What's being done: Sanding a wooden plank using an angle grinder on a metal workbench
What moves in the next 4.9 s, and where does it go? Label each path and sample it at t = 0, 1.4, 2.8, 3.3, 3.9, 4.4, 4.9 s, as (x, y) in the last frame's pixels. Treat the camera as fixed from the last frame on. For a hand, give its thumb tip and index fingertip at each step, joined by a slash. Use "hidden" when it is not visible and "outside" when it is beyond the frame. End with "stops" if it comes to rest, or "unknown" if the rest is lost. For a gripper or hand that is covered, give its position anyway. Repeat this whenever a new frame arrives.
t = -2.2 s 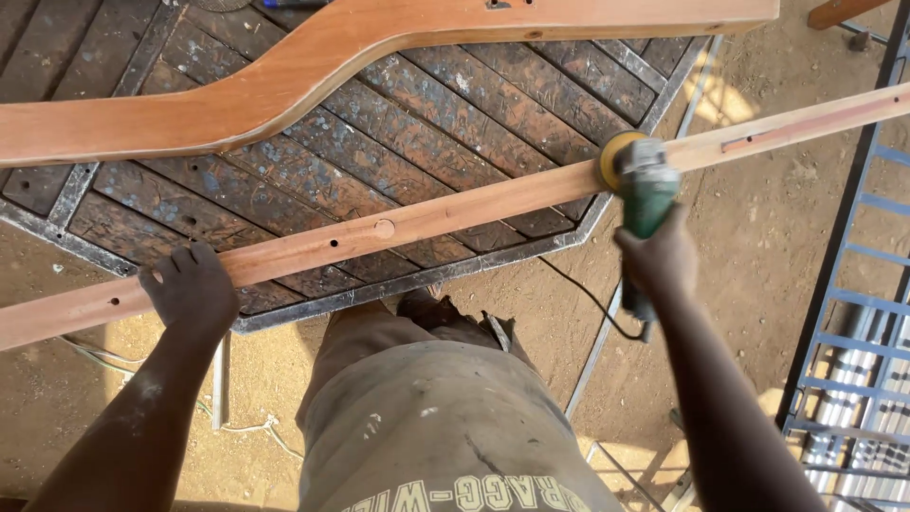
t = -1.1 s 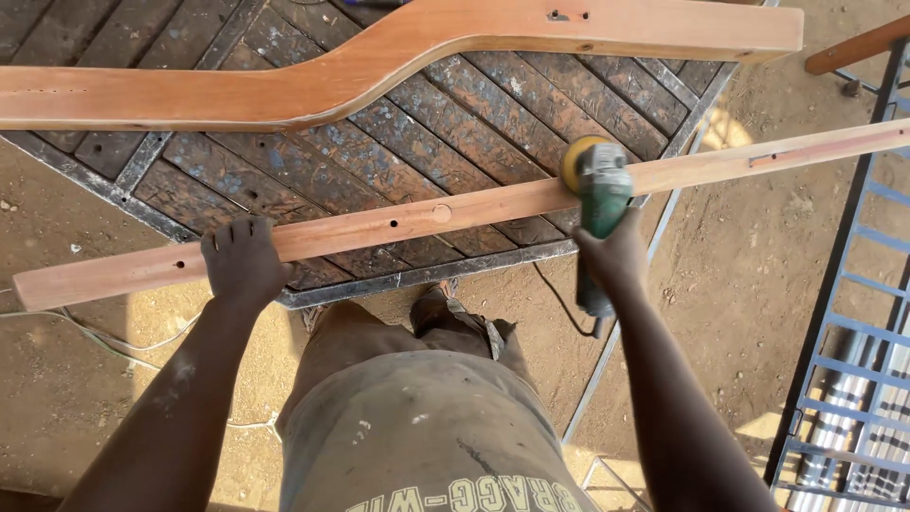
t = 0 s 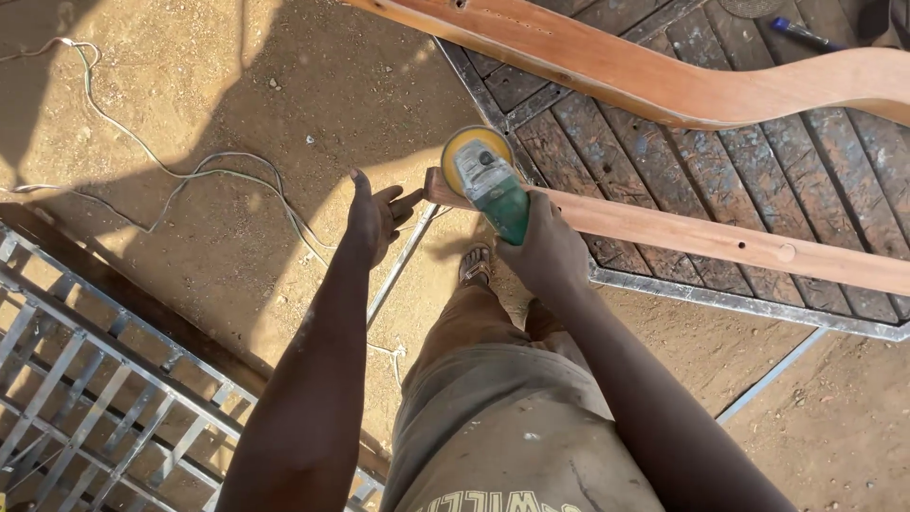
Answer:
green angle grinder with yellow sanding disc: (499, 195) (728, 290) outside outside outside outside outside
long straight wooden plank: (839, 265) (839, 262) (792, 252) (803, 261) (790, 261) (798, 261) (843, 267)
left hand: (351, 169)/(399, 190) (445, 182)/(433, 176) (791, 264)/(750, 234) (791, 262)/(737, 233) (776, 261)/(733, 231) (857, 277)/(800, 252) outside/(882, 260)
right hand: (504, 242)/(529, 199) (685, 305)/(734, 312) outside outside outside outside outside

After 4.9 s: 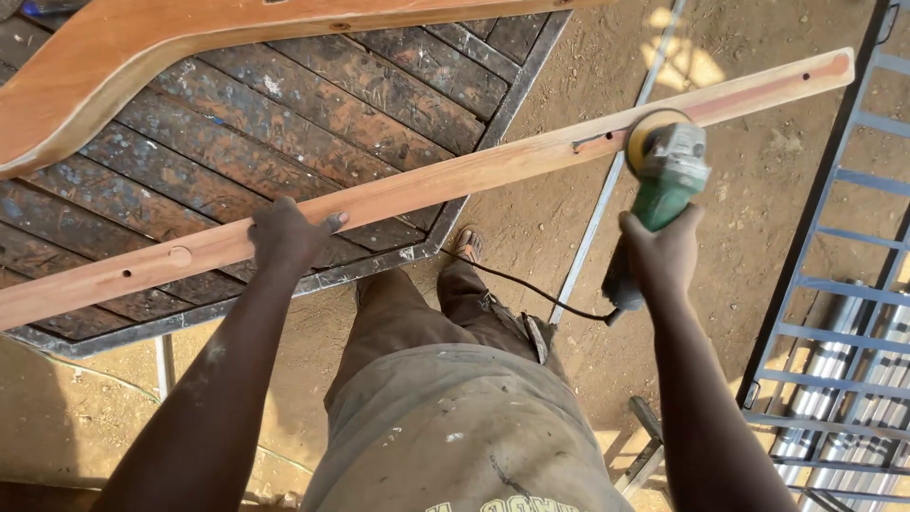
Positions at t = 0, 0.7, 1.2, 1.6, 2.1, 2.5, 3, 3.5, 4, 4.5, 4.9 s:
green angle grinder with yellow sanding disc: (661, 195) (670, 200) (485, 225) (701, 188) (502, 212) (714, 166) (508, 225) (668, 168) (616, 185) (507, 221) (618, 220)
left hand: (338, 211)/(285, 209) (337, 211)/(292, 209) (336, 218)/(294, 208) (334, 219)/(288, 210) (335, 218)/(289, 209) (332, 220)/(291, 211) (332, 222)/(291, 212) (333, 217)/(292, 209) (330, 223)/(289, 211) (329, 222)/(287, 207) (206, 269)/(153, 281)
right hand: (623, 219)/(674, 210) (635, 232)/(686, 214) (494, 274)/(519, 215) (667, 219)/(720, 199) (506, 262)/(533, 205) (678, 192)/(736, 175) (519, 272)/(541, 217) (631, 207)/(681, 187) (598, 225)/(640, 193) (507, 271)/(536, 228) (586, 248)/(637, 233)

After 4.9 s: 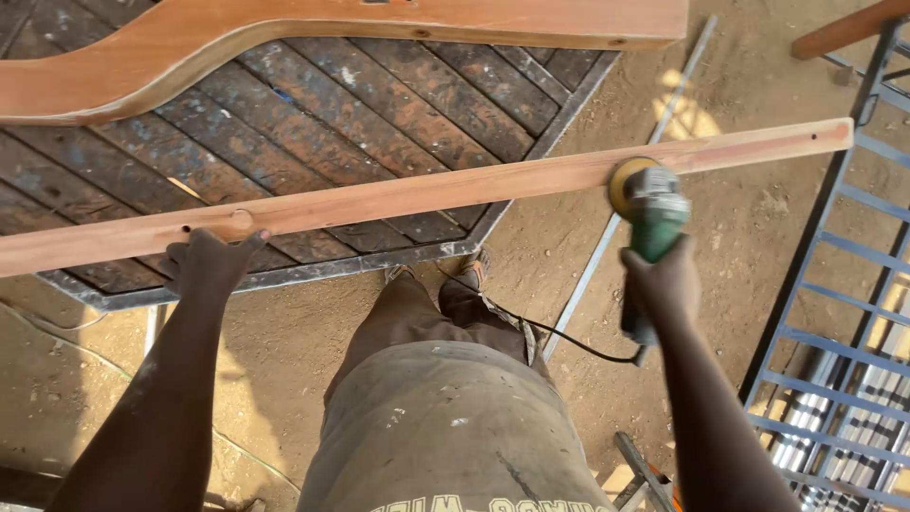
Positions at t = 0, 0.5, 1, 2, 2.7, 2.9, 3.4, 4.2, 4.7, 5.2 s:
green angle grinder with yellow sanding disc: (654, 230) (427, 218) (573, 199) (592, 214) (485, 199) (590, 192) (733, 182) (524, 195) (731, 191) (651, 190)
long straight wooden plank: (299, 212) (294, 211) (291, 212) (87, 231) (131, 205) (161, 198) (172, 198) (191, 200) stops
left hand: (268, 230)/(210, 237) (250, 226)/(200, 231) (261, 227)/(226, 216) (228, 246)/(233, 205) (328, 139)/(319, 165) (332, 145)/(321, 166) (327, 157)/(322, 178) (319, 150)/(320, 177) stops
right hand: (623, 253)/(669, 245) (422, 268)/(457, 226) (554, 237)/(595, 208) (569, 248)/(609, 239) (483, 250)/(515, 208) (565, 228)/(610, 203) (700, 192)/(739, 197) (525, 241)/(547, 213) (701, 205)/(741, 209) (622, 221)/(657, 217)

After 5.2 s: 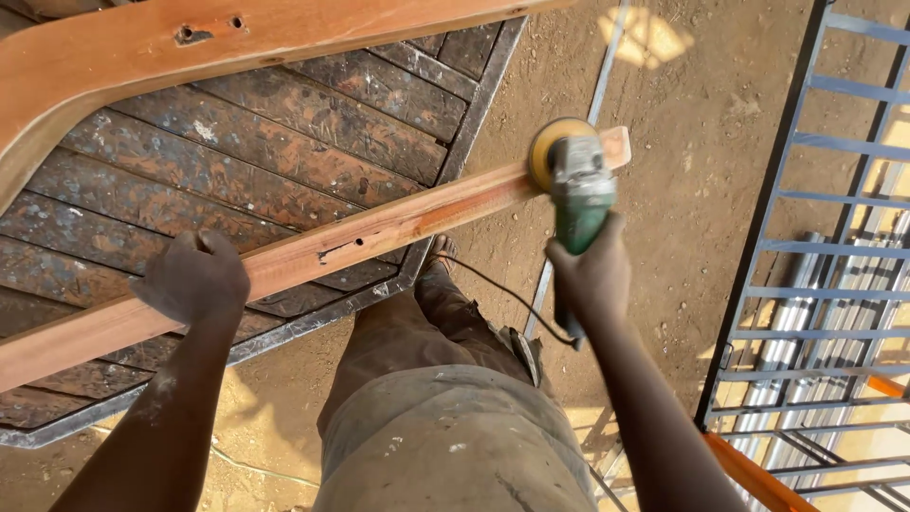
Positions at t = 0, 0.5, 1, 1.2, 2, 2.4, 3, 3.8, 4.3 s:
green angle grinder with yellow sanding disc: (580, 202) (504, 232) (688, 194) (650, 196) (641, 221) (634, 219) (455, 270) (406, 274) (665, 203)
long straight wooden plank: (50, 348) (40, 354) (42, 354) (51, 348) (46, 355) (51, 354) (29, 356) (43, 351) (47, 350)
right hand: (553, 246)/(593, 229) (494, 286)/(528, 254) (654, 212)/(699, 211) (618, 223)/(658, 222) (609, 253)/(652, 246) (602, 252)/(641, 244) (454, 328)/(485, 289) (417, 332)/(443, 290) (631, 230)/(678, 222)

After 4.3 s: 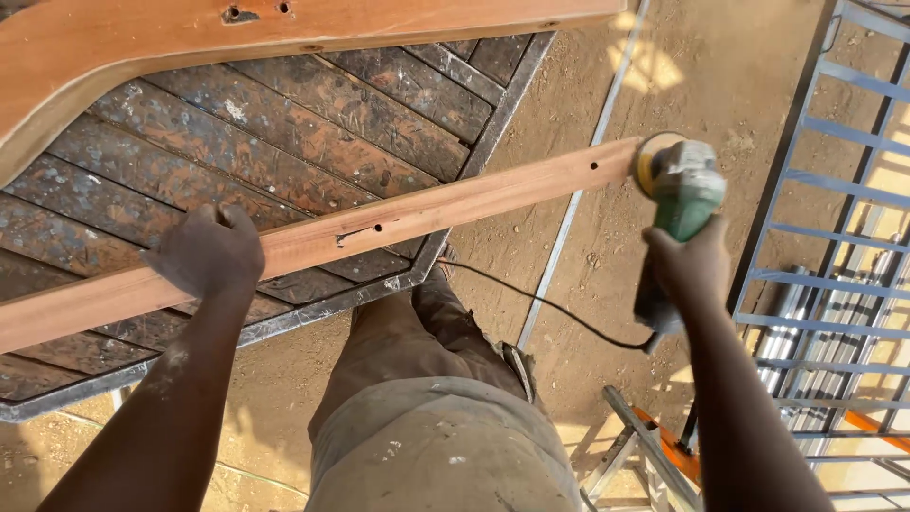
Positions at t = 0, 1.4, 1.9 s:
green angle grinder with yellow sanding disc: (682, 210) (493, 255) (706, 206)
long straight wooden plank: (57, 313) (82, 310) (69, 313)
right hand: (648, 235)/(693, 230) (505, 312)/(528, 272) (675, 227)/(716, 228)

